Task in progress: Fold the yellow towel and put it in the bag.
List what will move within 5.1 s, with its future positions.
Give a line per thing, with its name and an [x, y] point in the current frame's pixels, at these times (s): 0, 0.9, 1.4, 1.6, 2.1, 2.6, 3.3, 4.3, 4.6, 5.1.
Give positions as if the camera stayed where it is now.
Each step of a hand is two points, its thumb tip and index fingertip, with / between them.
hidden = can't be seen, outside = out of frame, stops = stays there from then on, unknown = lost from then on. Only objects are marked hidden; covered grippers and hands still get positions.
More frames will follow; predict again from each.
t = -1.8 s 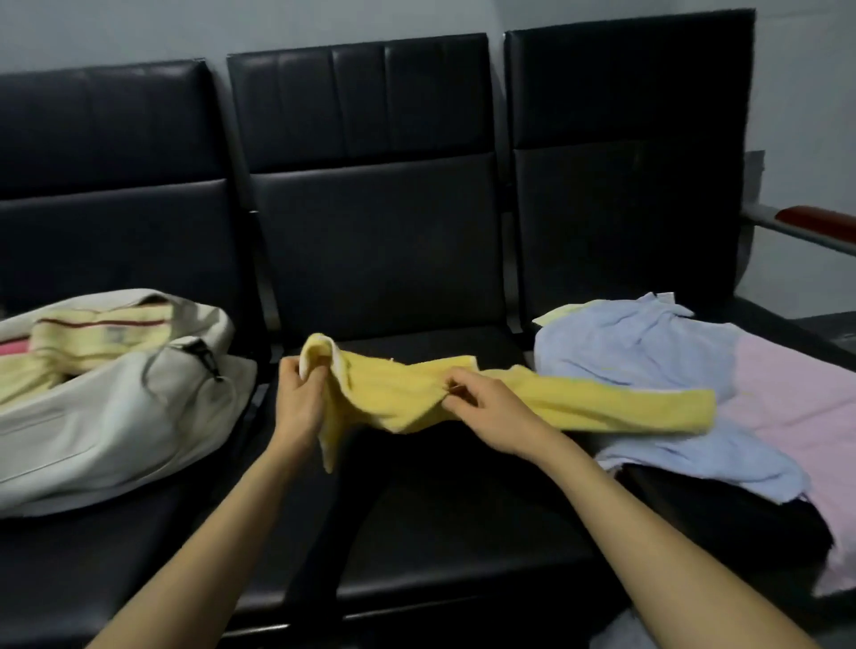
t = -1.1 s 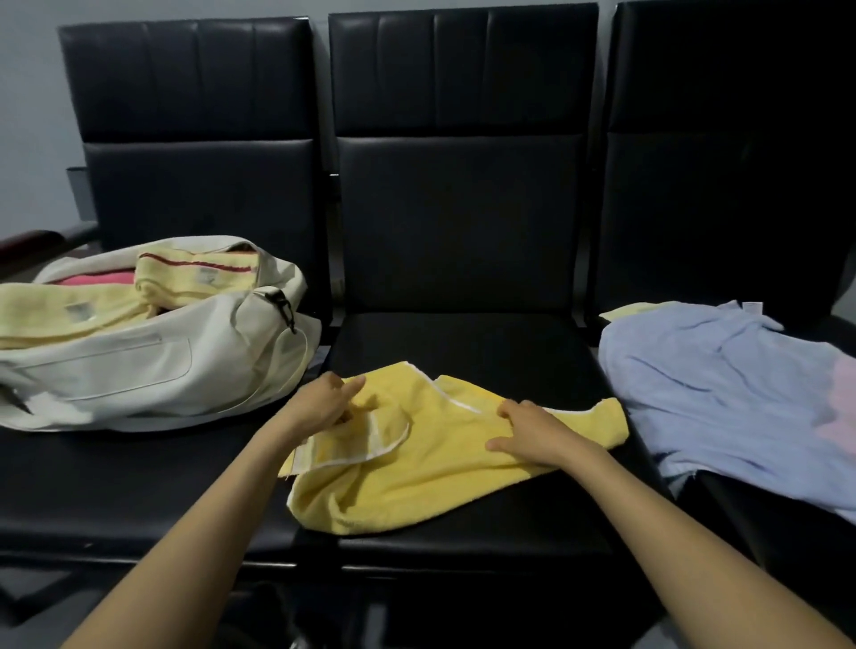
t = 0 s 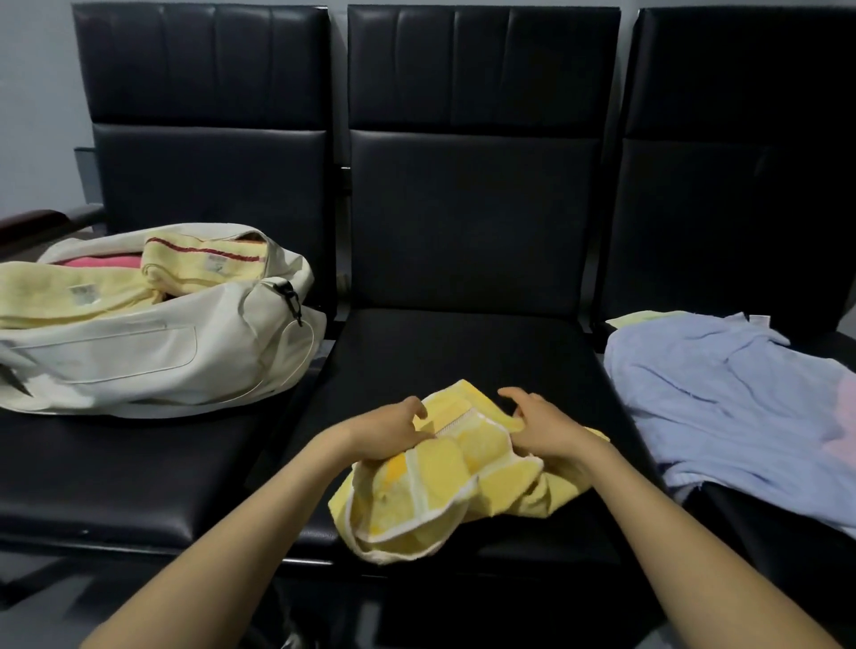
yellow towel with white trim: [448, 468] [458, 389] [457, 411] [465, 423] [473, 429] [461, 457] [464, 455] [490, 356] [503, 311] [490, 379]
left hand: [440, 434]/[431, 417] [450, 445]/[444, 447] [397, 445]/[388, 422] [386, 449]/[344, 455] [414, 413]/[396, 408] [363, 443]/[344, 415] [361, 361]/[360, 369] [301, 231]/[306, 168] [282, 132]/[282, 88] [268, 165]/[292, 132]
right hand: [491, 437]/[495, 396] [509, 408]/[512, 379] [470, 483]/[470, 465] [534, 472]/[543, 470] [500, 411]/[520, 387] [546, 478]/[534, 432] [547, 366]/[547, 371] [700, 220]/[695, 174] [762, 168]/[772, 103] [733, 208]/[730, 162]

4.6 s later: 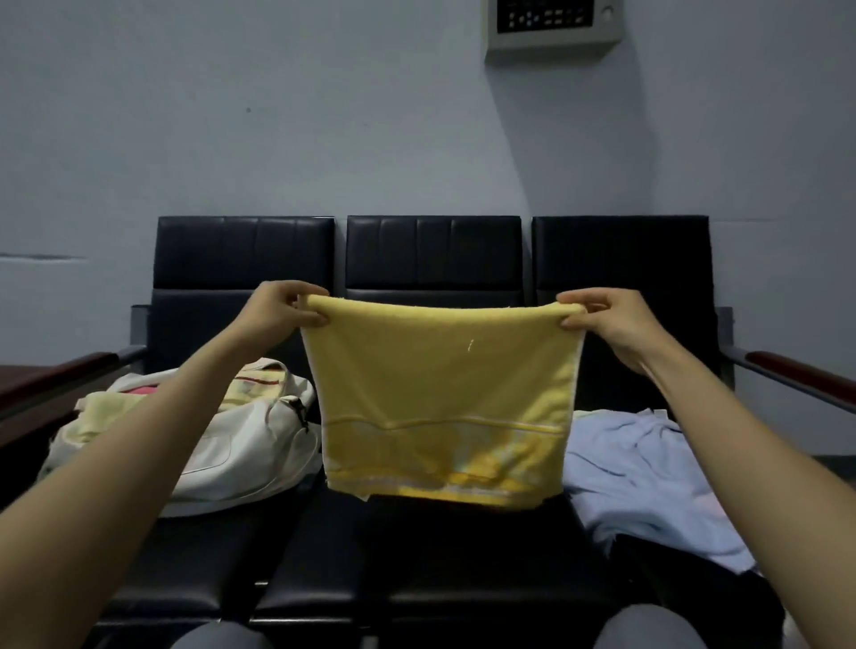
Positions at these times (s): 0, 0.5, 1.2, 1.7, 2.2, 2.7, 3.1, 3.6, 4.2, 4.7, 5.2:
yellow towel with white trim: [444, 401] [441, 443] [438, 393] [439, 486] [433, 496] [436, 486] [438, 488] [434, 500] [437, 393] [440, 404] [438, 460]
left hand: [329, 316]/[328, 295] [319, 330]/[330, 312] [305, 285]/[301, 271] [340, 358]/[340, 365] [334, 458]/[327, 450] [349, 428]/[344, 426] [347, 453]/[336, 449] [326, 468]/[336, 471] [328, 286]/[323, 277] [313, 276]/[311, 274] [345, 356]/[345, 357]
right hand: [557, 326]/[556, 298] [554, 343]/[548, 322] [566, 291]/[565, 272] [526, 366]/[531, 370] [519, 452]/[522, 452] [525, 410]/[525, 409] [521, 411]/[520, 413] [524, 436]/[509, 432] [553, 297]/[556, 282] [566, 287]/[571, 287] [528, 361]/[536, 364]

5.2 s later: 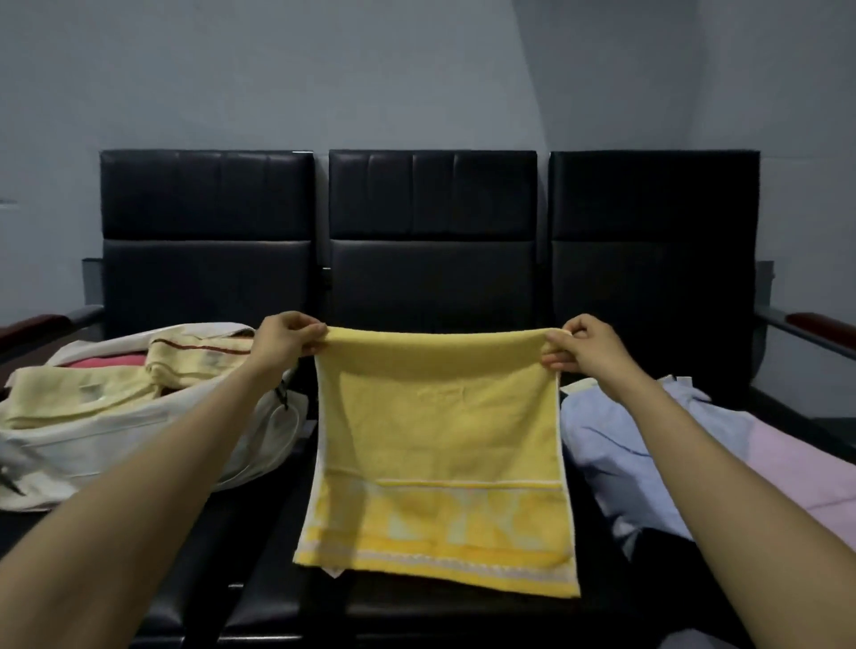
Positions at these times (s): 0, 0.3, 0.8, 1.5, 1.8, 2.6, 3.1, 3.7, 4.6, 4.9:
yellow towel with white trim: [439, 452] [434, 479] [426, 498] [411, 482] [428, 494] [462, 492] [469, 489] [456, 456] [433, 450] [423, 454]
left hand: [324, 327]/[325, 329] [327, 438]/[323, 439] [320, 519]/[304, 506] [348, 449]/[349, 449] [417, 456]/[415, 425] [444, 477]/[452, 465] [441, 487]/[414, 486] [414, 439]/[413, 414] [409, 454]/[400, 427] [394, 443]/[383, 431]
right hand: [550, 333]/[559, 337] [541, 448]/[548, 441] [542, 542]/[549, 539] [435, 520]/[423, 489] [441, 483]/[431, 485] [493, 479]/[499, 471] [505, 485]/[527, 470] [497, 429]/[509, 397] [471, 458]/[476, 431] [457, 447]/[459, 438]

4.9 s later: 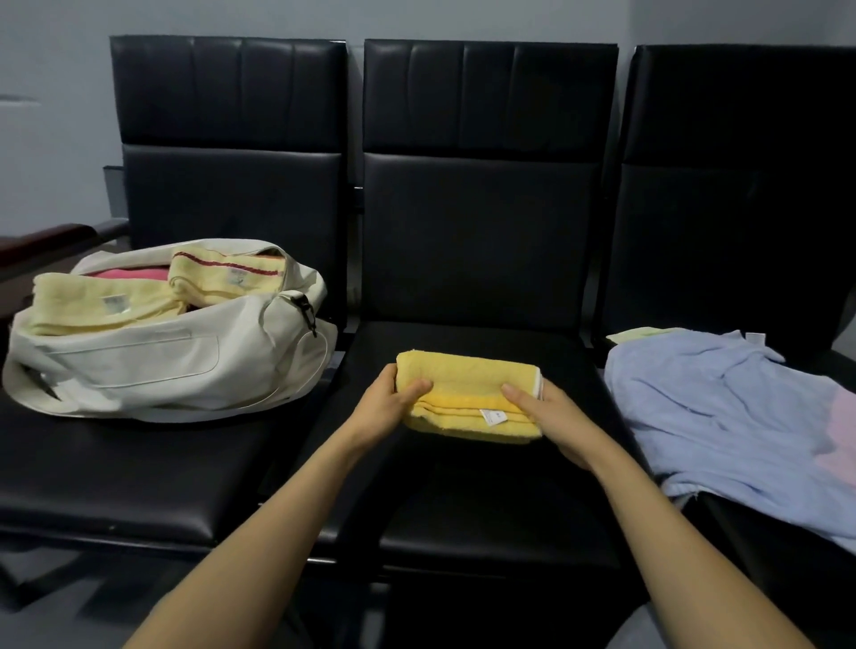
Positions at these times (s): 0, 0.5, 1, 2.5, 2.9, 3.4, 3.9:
yellow towel with white trim: [469, 393] [336, 303] [178, 259] [180, 277] [174, 300] stops
light blue towel: [729, 426] [729, 426] [729, 426] [729, 426] [729, 426] [729, 426] [711, 418]
left hand: [430, 379]/[416, 365] [305, 324]/[299, 281] [152, 294]/[108, 262] [195, 282]/[198, 293] [197, 283]/[201, 288] [530, 378]/[534, 373] [699, 447]/[697, 426]
right hand: [499, 388]/[499, 379] [397, 321]/[399, 302] [249, 269]/[251, 250] [218, 289]/[229, 306] [268, 280]/[265, 271] [623, 374]/[620, 367] [767, 457]/[788, 431]

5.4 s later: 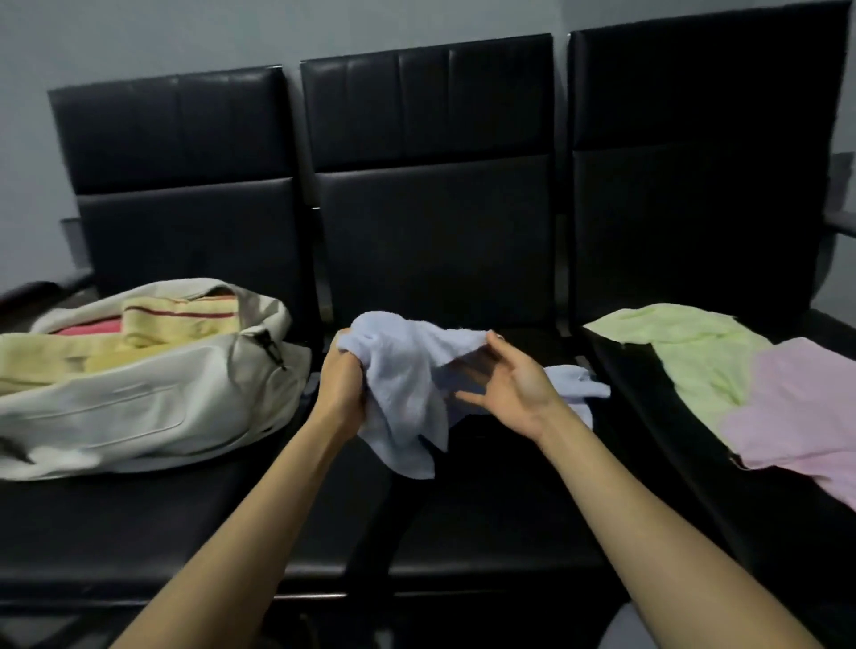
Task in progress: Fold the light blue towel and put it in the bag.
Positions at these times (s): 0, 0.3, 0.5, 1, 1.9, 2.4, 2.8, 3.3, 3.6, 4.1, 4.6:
light blue towel: [421, 381] [446, 446] [442, 452] [429, 456] [438, 433] [435, 423] [441, 441] [437, 434] [434, 432] [426, 426] [433, 452]
right hand: [484, 336]/[456, 338] [484, 430]/[488, 443] [487, 428]/[517, 393] [487, 389]/[484, 377] [517, 439]/[528, 423] [473, 453]/[464, 462] [517, 385]/[512, 381] [450, 473]/[460, 452] [423, 479]/[448, 441] [457, 420]/[461, 425] [487, 418]/[487, 415]

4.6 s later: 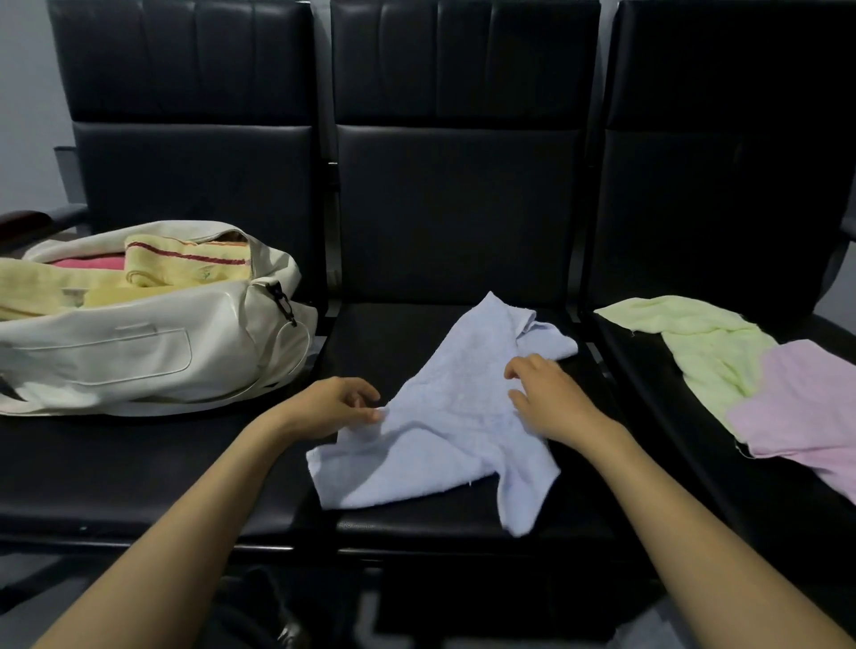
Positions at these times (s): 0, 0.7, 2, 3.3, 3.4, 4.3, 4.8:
light blue towel: [455, 415] [462, 418] [469, 412] [470, 412] stops
left hand: [384, 416]/[380, 406] [371, 418]/[369, 427] [373, 385]/[352, 385] [357, 396]/[355, 396] [357, 413]/[353, 410] [390, 417]/[369, 422] [371, 399]/[377, 393]
right hand: [506, 389]/[506, 386] [547, 451]/[550, 456] [576, 378]/[575, 371] [586, 376]/[558, 361] [589, 391]/[556, 380] [590, 404]/[583, 397] [590, 391]/[583, 388]

